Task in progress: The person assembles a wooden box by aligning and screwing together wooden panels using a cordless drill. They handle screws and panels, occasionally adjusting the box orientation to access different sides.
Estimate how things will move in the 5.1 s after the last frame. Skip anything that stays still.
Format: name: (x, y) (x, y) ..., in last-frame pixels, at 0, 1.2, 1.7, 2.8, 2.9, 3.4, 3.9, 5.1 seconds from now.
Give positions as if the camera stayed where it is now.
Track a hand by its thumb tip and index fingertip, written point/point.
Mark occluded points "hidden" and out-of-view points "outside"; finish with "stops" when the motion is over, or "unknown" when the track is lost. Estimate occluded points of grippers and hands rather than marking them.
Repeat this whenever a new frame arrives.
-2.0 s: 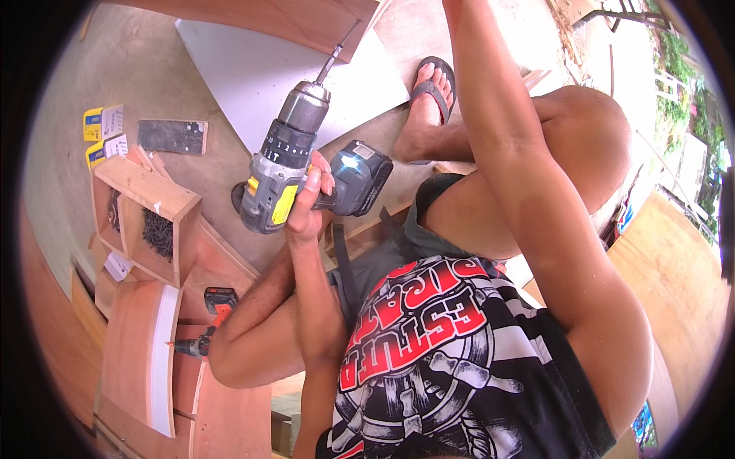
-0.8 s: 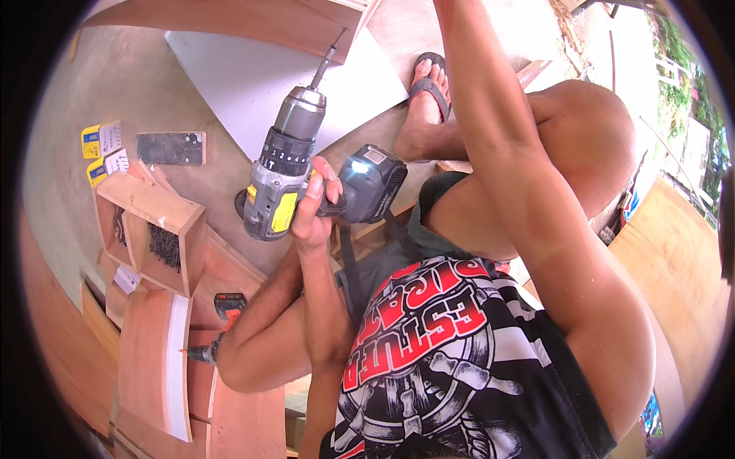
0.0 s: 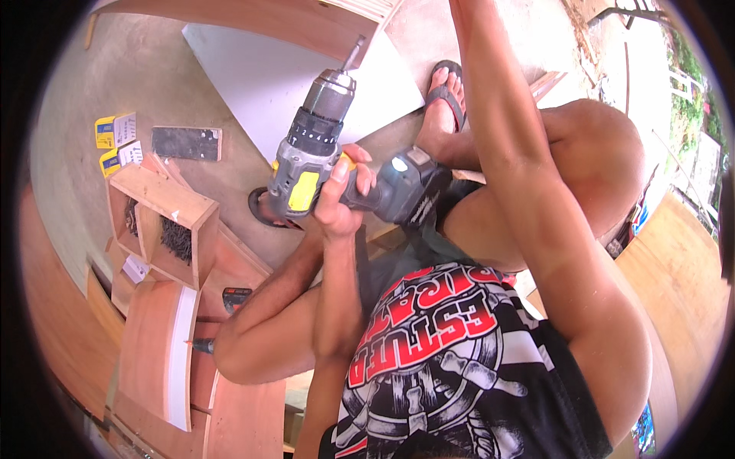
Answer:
grey and yellow cordless drill: (310, 166) (223, 177) hidden (201, 132) stops
plywood box assembly: (270, 16) outside outside outside outside outside outside outside
left hand: (341, 168)/(355, 155) (232, 188)/(220, 172) (224, 119)/(208, 127) (328, 66)/(270, 79) (334, 61)/(273, 72) (316, 41)/(271, 10) (304, 50)/(282, 4) (317, 43)/(288, 11)

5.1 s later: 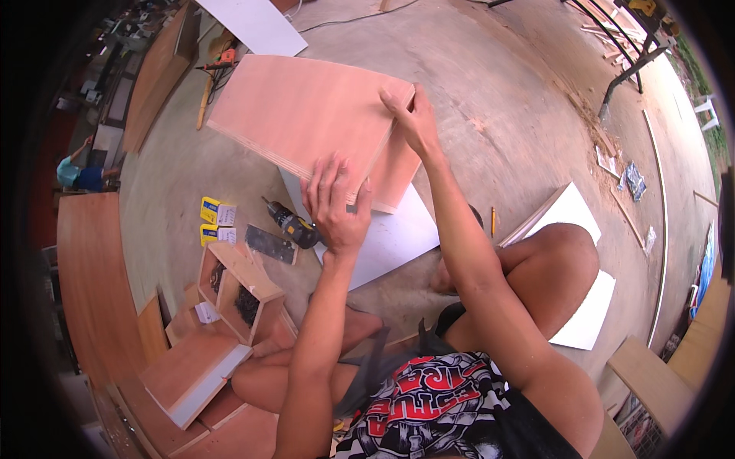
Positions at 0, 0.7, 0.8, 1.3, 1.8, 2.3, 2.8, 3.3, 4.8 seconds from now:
orange and black cordless drill: (272, 380) (272, 380) (272, 380) (272, 380) (272, 380) (272, 380) (251, 392) (131, 385) (256, 129)
plywood box assembly: (322, 120) (322, 123) (321, 123) (315, 125) (322, 125) (336, 108) (325, 132) (318, 136) (361, 138)
left hand: (365, 183)/(348, 163) (366, 185)/(348, 163) (365, 188)/(347, 163) (371, 176)/(354, 164) (277, 276)/(264, 264) (288, 405)/(284, 406) (258, 383)/(255, 381) (148, 400)/(139, 377) (291, 161)/(277, 148)
right hand: (387, 91)/(400, 100) (394, 91)/(399, 94) (393, 92)/(400, 95) (395, 92)/(400, 92) (426, 83)/(415, 78) (434, 74)/(424, 68) (398, 84)/(398, 79) (394, 92)/(401, 95) (391, 95)/(397, 97)

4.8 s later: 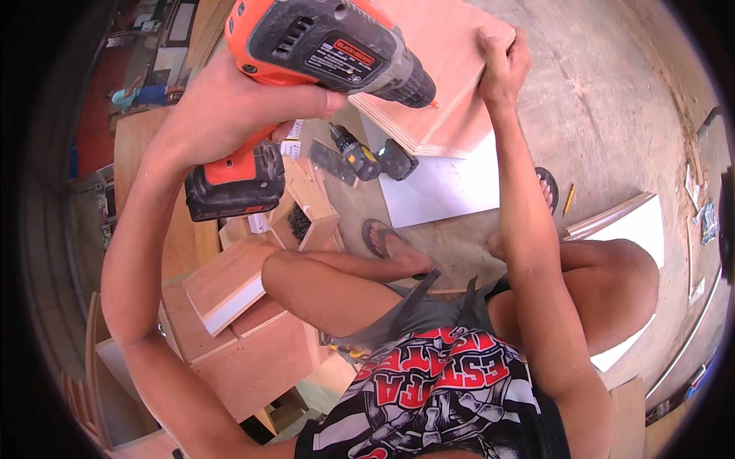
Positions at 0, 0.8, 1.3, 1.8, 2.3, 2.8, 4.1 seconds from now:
orange and black cordless drill: (310, 57) (324, 56) (335, 54) (339, 49) (330, 43) (124, 81) (278, 331)
plywood box assembly: (442, 75) (438, 67) (434, 58) (436, 61) (429, 72) (393, 57) (393, 48)
left hand: (337, 109)/(326, 87) (338, 108)/(328, 87) (336, 110)/(342, 71) (343, 105)/(341, 80) (358, 94)/(356, 74) (123, 134)/(136, 108) (313, 294)/(313, 295)
right hand: (483, 33)/(490, 36) (485, 36)/(490, 36) (484, 37)/(488, 37) (486, 36)/(489, 36) (487, 32)/(491, 39) (496, 29)/(497, 29) (512, 4)/outside

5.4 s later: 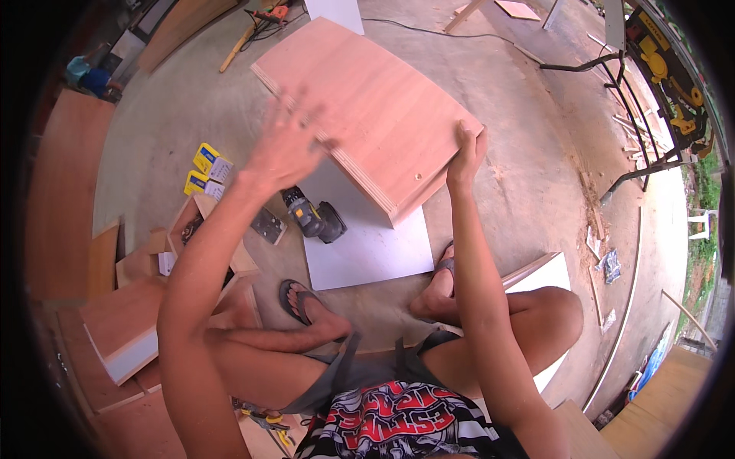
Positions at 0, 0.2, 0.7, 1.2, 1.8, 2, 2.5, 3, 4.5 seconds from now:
plywood box assembly: (367, 115) (373, 110) (352, 128) (349, 127) (333, 120) (349, 120) (341, 119) stops
left hand: (343, 149)/(333, 107) (384, 188)/(380, 135) (210, 185)/(204, 185) (228, 268)/(225, 265) (196, 265)/(197, 257) (180, 215)/(180, 207) (275, 166)/(278, 163) (279, 164)/(286, 159) (333, 211)/(313, 208)
right hand: (467, 124)/(462, 125) (469, 124)/(464, 124) (495, 121)/(485, 110) (496, 115)/(484, 104) (469, 121)/(465, 115) (480, 123)/(476, 118) (481, 126)/(475, 117) (483, 127)/(476, 119) (473, 123)/(469, 115)

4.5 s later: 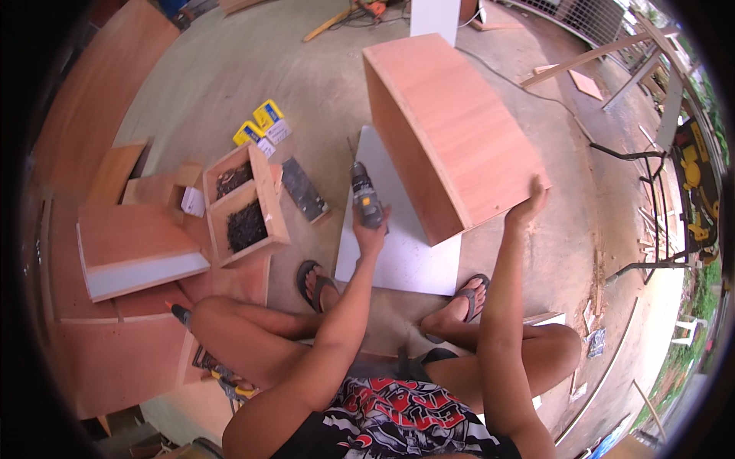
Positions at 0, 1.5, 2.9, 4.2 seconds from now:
grey and yellow cordless drill: (366, 200) (453, 215) (519, 189) (546, 182)
plywood box assembly: (448, 135) (496, 166) (527, 177) (527, 177)
black screw: (349, 141) (503, 207) (522, 215) (510, 203)
left hand: (387, 211)/(368, 201) (405, 231)/(413, 213) (463, 202)/(454, 180) (523, 169)/(513, 157)
right hand: (539, 180)/(536, 173) (527, 172)/(523, 175) (535, 174)/(547, 171) (494, 198)/(494, 191)

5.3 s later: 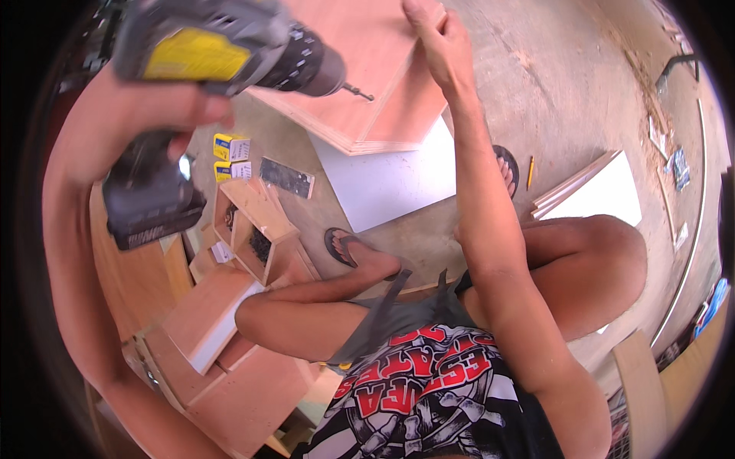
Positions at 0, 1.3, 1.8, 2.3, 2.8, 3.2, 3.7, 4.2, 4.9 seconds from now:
grey and yellow cordless drill: (207, 69) (177, 93) (164, 99) (159, 108) (152, 109) (180, 95) (169, 89) (154, 83) (158, 67)
plywood box assembly: (367, 69) (385, 73) (381, 77) (368, 70) (369, 67) (363, 70) (382, 78) (401, 86) (401, 81)
black screw: (365, 96) (344, 107) (347, 108) (355, 113) (353, 117) (362, 108) (342, 110) (314, 110) (324, 106)
left hand: (219, 106)/(224, 89) (200, 151)/(187, 60) (190, 149)/(187, 67) (147, 156)/(147, 92) (138, 169)/(154, 104) (174, 151)/(185, 91) (170, 134)/(190, 93) (145, 144)/(159, 99) (160, 121)/(166, 87)
right hand: (397, 0)/(423, 13) (404, 12)/(415, 19) (411, 11)/(420, 16) (414, 14)/(420, 20) (415, 12)/(420, 18) (411, 14)/(419, 18) (396, 11)/(409, 10) (421, 30)/(407, 3) (421, 27)/(412, 5)

